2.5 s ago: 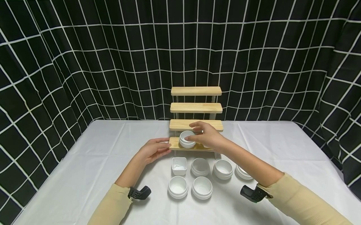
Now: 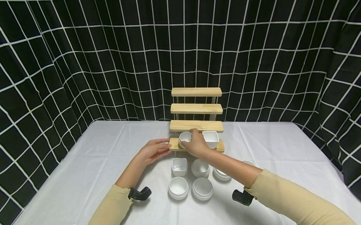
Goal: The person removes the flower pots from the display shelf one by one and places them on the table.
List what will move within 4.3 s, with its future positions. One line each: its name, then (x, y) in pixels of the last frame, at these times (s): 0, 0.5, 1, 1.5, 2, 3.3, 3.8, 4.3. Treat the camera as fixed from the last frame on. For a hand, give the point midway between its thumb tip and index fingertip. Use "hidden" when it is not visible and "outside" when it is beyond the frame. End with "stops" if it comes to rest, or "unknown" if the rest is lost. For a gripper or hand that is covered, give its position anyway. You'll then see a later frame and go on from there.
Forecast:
round white ceramic pot: (187, 140) (186, 140) (185, 140) (184, 140) (186, 141) (191, 148) (194, 146) (197, 148)
right hand: (193, 134) (193, 135) (192, 134) (192, 135) (192, 135) (196, 143) (199, 142) (203, 142)

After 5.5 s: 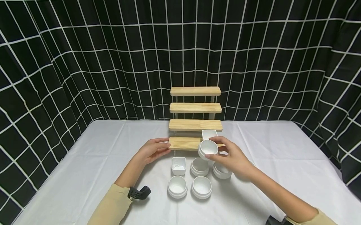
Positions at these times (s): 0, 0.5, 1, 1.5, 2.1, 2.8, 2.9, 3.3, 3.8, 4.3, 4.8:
round white ceramic pot: (208, 150) (214, 152) (218, 159) (222, 165) (223, 171) (226, 177) (227, 179) (227, 181) (228, 185) (227, 189) (227, 189)
right hand: (213, 144) (219, 146) (223, 152) (226, 159) (227, 165) (230, 170) (230, 171) (231, 173) (232, 176) (231, 182) (230, 182)

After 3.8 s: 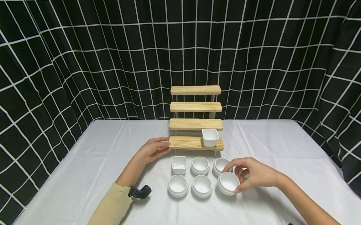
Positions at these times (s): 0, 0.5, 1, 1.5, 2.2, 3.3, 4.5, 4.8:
right hand: (232, 175) (232, 180) (230, 181) (232, 179) (234, 174) (236, 163) (232, 149) (230, 144)

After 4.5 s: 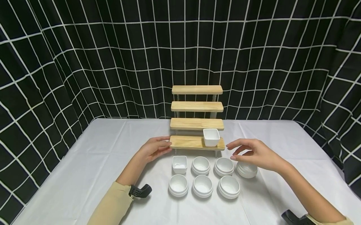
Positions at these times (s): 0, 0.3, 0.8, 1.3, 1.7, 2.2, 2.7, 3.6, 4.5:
square white ceramic pot: (212, 137) (212, 137) (212, 137) (212, 137) (212, 137) (211, 137) (211, 138) (215, 140) (222, 144)
right hand: (233, 149) (231, 144) (227, 135) (225, 129) (222, 130) (219, 132) (219, 134) (220, 135) (228, 139)

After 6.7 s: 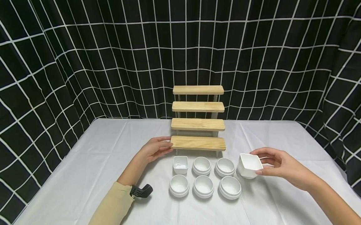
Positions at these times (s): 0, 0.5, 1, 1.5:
square white ceramic pot: (250, 165) (256, 174) (257, 180) (257, 185)
right hand: (255, 158) (259, 167) (261, 172) (260, 176)

